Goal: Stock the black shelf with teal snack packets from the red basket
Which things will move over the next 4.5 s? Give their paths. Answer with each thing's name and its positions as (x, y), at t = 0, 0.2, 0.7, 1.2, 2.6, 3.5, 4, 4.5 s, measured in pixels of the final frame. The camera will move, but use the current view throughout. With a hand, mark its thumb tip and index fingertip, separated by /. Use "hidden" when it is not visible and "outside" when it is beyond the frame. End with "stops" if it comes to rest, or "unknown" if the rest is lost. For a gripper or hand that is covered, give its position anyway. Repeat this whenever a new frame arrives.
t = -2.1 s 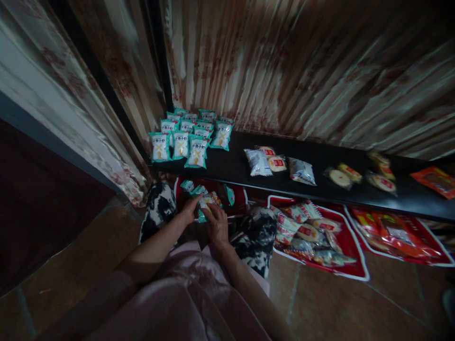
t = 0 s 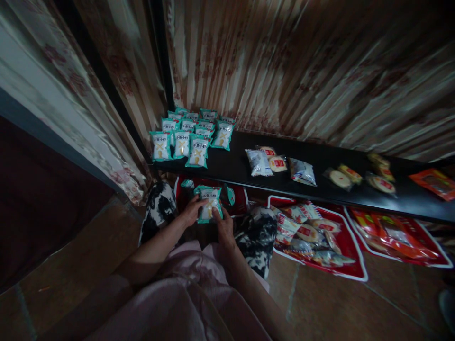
left hand: (209, 199)/(207, 196) (209, 199)/(206, 196) (207, 200)/(201, 195) (204, 201)/(201, 196) (197, 194)/(201, 196) unknown
right hand: (215, 208)/(215, 204) (215, 208)/(216, 203) (212, 209)/(216, 204) (210, 209)/(216, 201) (207, 222)/(203, 209) (204, 213)/(214, 200) (208, 210)/(215, 200) (216, 208)/(219, 199)

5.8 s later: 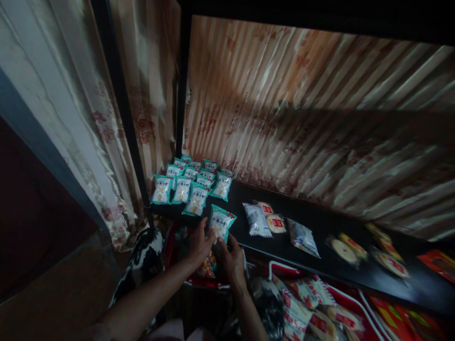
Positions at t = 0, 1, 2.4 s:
teal snack packet: (220, 224) (224, 205) (222, 192)
left hand: (212, 231)/(207, 219) (217, 224)/(217, 212) (218, 212)/(217, 202)
right hand: (222, 237)/(223, 232) (226, 215)/(227, 213) (224, 201)/(227, 198)

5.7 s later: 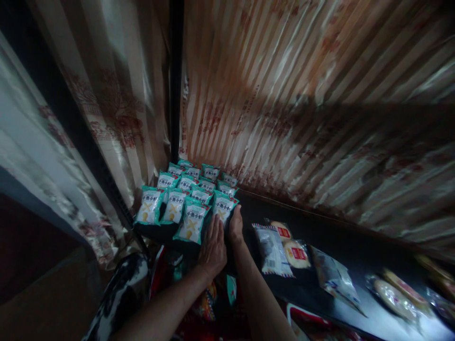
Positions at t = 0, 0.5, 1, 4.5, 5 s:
left hand: (219, 241)/(222, 221) (223, 246)/(229, 233) (219, 289)/(228, 270) (182, 291)/(185, 279) (188, 281)/(187, 281)
right hand: (240, 204)/(227, 206) (245, 222)/(239, 215) (229, 279)/(223, 264) (196, 299)/(194, 282) (195, 310)/(189, 298)

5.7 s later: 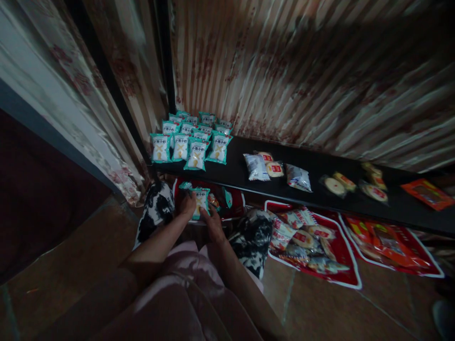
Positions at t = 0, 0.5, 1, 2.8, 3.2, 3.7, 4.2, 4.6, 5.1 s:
right hand: (203, 208)/(205, 200) (203, 211)/(205, 203) (202, 208)/(204, 201) (192, 218)/(191, 207) (200, 213)/(198, 206) (202, 207)/(204, 201) (206, 209)/(210, 202) (206, 210)/(205, 203) (208, 212)/(206, 204)

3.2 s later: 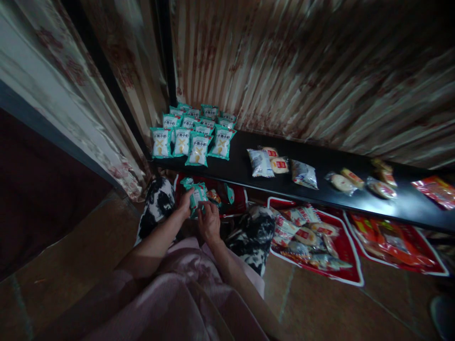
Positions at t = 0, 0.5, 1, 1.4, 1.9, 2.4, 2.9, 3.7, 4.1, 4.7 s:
teal snack packet: (198, 199) (196, 201) (201, 199) (199, 200) (201, 200) (204, 200) (208, 204) (210, 202) (210, 195) (218, 180)
left hand: (194, 188)/(199, 193) (192, 189)/(200, 191) (199, 195)/(203, 196) (200, 197)/(202, 196) (201, 196)/(205, 195) (199, 200)/(200, 195) (203, 201)/(205, 200) (207, 200)/(211, 200) (209, 195)/(210, 193) (217, 181)/(213, 179)
right hand: (201, 210)/(199, 203) (204, 204)/(206, 198) (208, 206)/(212, 199) (208, 207)/(207, 200) (210, 209)/(208, 201) (212, 207)/(212, 199) (213, 208)/(212, 204) (211, 207)/(212, 202) (210, 205)/(211, 197) (220, 187)/(218, 184)

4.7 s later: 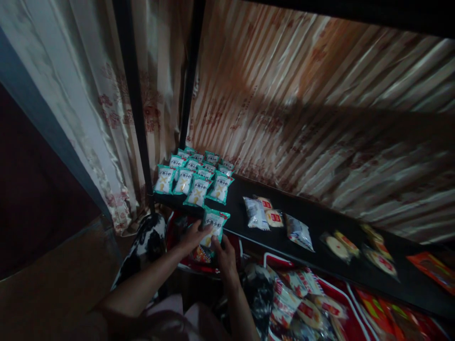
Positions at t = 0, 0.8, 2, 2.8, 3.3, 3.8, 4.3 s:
teal snack packet: (213, 226) (224, 203) (220, 196) stops
left hand: (212, 228)/(208, 224) (215, 213)/(213, 205) (209, 215)/(213, 201) (212, 211)/(217, 199) (211, 209)/(215, 196) (211, 208)/(215, 194) (204, 198)/(205, 185)
right hand: (215, 235)/(212, 230) (225, 211)/(225, 208) (221, 203)/(223, 199) (224, 198)/(231, 195) (223, 194)/(224, 190) stops

